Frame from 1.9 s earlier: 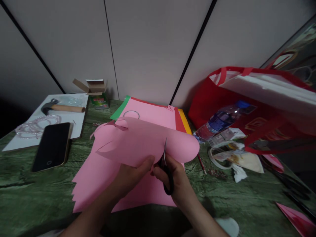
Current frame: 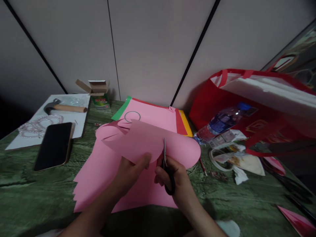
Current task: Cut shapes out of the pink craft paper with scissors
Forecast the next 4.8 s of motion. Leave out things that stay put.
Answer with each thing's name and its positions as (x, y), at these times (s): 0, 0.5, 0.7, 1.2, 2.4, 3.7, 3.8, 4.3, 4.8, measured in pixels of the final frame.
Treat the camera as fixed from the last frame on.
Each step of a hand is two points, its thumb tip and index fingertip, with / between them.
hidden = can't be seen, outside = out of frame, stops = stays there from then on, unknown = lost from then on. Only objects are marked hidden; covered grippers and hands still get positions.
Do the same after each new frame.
pink craft paper sheet: (150, 142) (149, 142) (149, 142) (154, 140) (154, 141) (158, 140) stops
left hand: (147, 155)/(144, 165) (150, 153)/(148, 161) (152, 155)/(150, 164) (154, 158)/(154, 162) (153, 159)/(152, 167) (149, 153)/(145, 163) stops

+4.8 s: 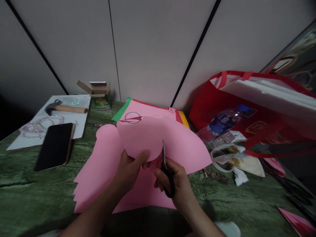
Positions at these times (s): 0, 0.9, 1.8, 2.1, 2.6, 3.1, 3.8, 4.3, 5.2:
left hand: (149, 151)/(144, 164) (156, 160)/(156, 159) (156, 160)/(155, 163) (158, 159)/(156, 168) (157, 159)/(157, 167) (156, 157)/(156, 167) (151, 152)/(147, 163) (155, 159)/(154, 168) (156, 159)/(156, 156)
right hand: (151, 169)/(158, 173) (150, 175)/(158, 170) (152, 171)/(158, 171) (152, 170)/(157, 170) (153, 168)/(159, 170) (152, 168)/(159, 171) (152, 170)/(159, 173) stops

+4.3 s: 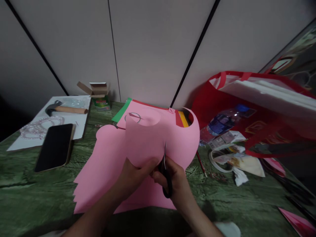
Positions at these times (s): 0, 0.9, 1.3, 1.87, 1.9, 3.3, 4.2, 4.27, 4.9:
left hand: (155, 159)/(154, 168) (155, 159)/(156, 157) (155, 159)/(154, 166) (155, 158)/(151, 167) (154, 158)/(151, 167) (154, 160)/(150, 166) (153, 159)/(147, 170) stops

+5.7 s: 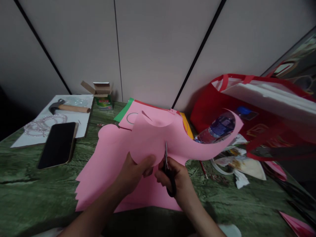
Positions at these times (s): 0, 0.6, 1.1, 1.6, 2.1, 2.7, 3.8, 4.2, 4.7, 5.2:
left hand: (153, 159)/(148, 169) (153, 157)/(149, 167) (152, 157)/(148, 166) (152, 155)/(145, 167) (150, 153)/(143, 166) (155, 157)/(150, 168) (158, 159)/(154, 169) stops

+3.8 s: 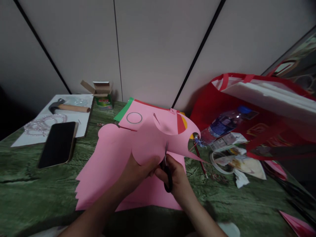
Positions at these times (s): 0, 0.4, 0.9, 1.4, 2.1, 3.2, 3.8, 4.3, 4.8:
left hand: (157, 159)/(153, 168) (158, 159)/(153, 167) (158, 159)/(152, 169) (157, 158)/(152, 168) (155, 157)/(147, 170) (152, 154)/(145, 168) (150, 149)/(145, 166) (157, 159)/(153, 169) (157, 160)/(151, 171)

